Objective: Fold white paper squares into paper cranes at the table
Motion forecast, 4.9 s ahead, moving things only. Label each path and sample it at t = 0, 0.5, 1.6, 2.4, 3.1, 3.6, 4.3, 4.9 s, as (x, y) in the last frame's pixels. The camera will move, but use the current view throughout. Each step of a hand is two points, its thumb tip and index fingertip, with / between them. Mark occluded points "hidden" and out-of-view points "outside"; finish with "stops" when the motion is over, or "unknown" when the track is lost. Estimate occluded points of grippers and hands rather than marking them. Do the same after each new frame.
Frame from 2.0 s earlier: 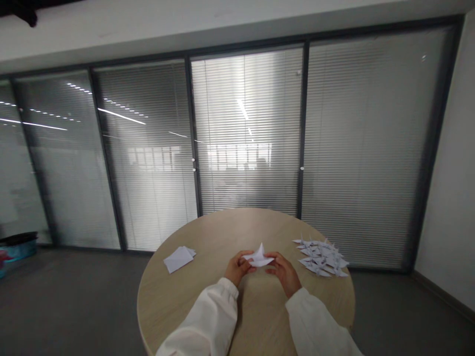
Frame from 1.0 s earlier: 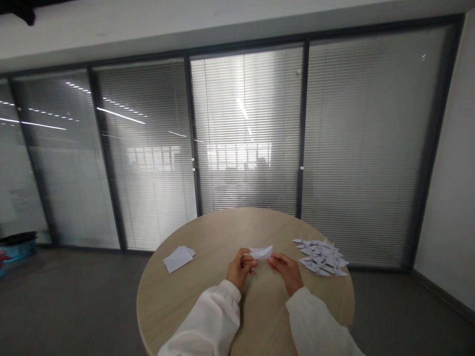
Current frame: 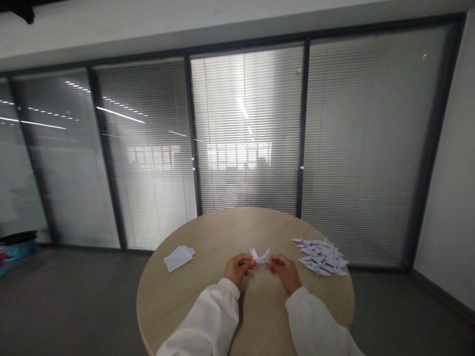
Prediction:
left hand: (256, 261)/(255, 260) (256, 266)/(256, 265) (254, 261)/(253, 266) (260, 270)/(254, 249) (254, 261)/(257, 254) (254, 260)/(258, 258) stops

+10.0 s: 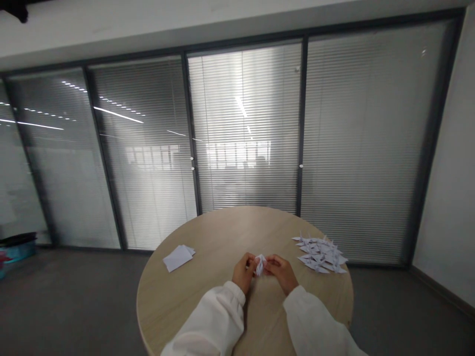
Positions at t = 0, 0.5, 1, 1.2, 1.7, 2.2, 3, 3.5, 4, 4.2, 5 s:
left hand: (258, 259)/(258, 264) (255, 256)/(254, 267) (253, 253)/(255, 254) (250, 252)/(255, 250) (258, 259)/(259, 257) (260, 259)/(261, 261) (260, 259)/(261, 261) (262, 261)/(264, 259) (262, 263)/(262, 253) (259, 260)/(262, 255) (259, 262)/(258, 259)
right hand: (265, 262)/(264, 262) (264, 264)/(261, 259) (266, 261)/(265, 262) (267, 258)/(266, 260) (267, 260)/(264, 264) (265, 262)/(262, 266) (265, 261)/(263, 268) (266, 261)/(264, 267) (269, 258)/(268, 255) (269, 259)/(267, 251) (266, 260)/(263, 257)

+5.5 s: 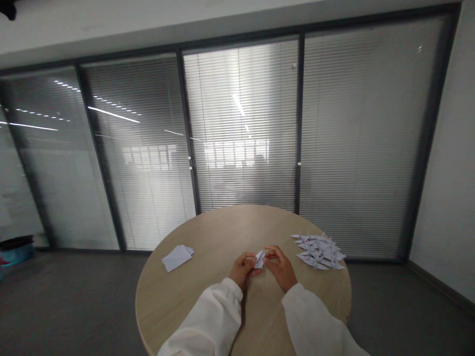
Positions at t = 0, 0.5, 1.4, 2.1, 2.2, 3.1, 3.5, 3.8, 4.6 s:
right hand: (265, 259)/(265, 250) (263, 263)/(261, 261) (263, 262)/(263, 261) stops

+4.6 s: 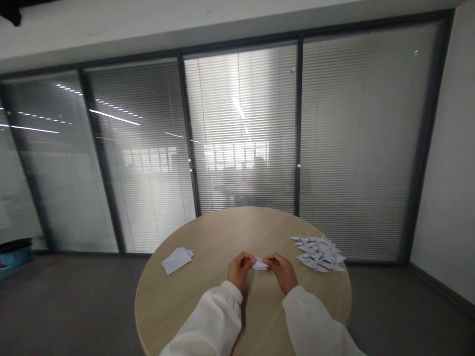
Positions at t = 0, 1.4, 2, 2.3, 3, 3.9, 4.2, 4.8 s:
left hand: (256, 260)/(255, 262) (257, 262)/(255, 256) (255, 259)/(254, 259) (257, 260)/(256, 255) (255, 262)/(255, 254) (258, 265)/(260, 257) (266, 276)/(261, 250) (262, 268)/(257, 247)

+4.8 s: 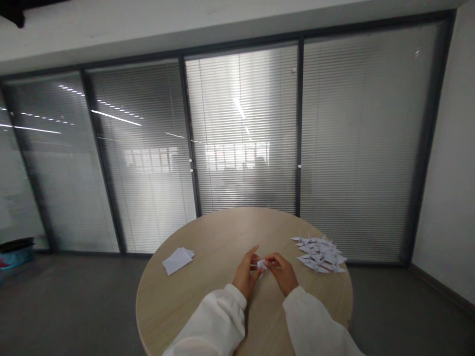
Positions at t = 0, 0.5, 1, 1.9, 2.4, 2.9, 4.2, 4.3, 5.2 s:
left hand: (262, 269)/(258, 248) (260, 263)/(259, 263) (261, 265)/(262, 268) (263, 272)/(264, 267) (267, 273)/(265, 272) (267, 273)/(264, 272) (262, 265)/(262, 258) (262, 265)/(262, 258) (260, 267)/(259, 261)

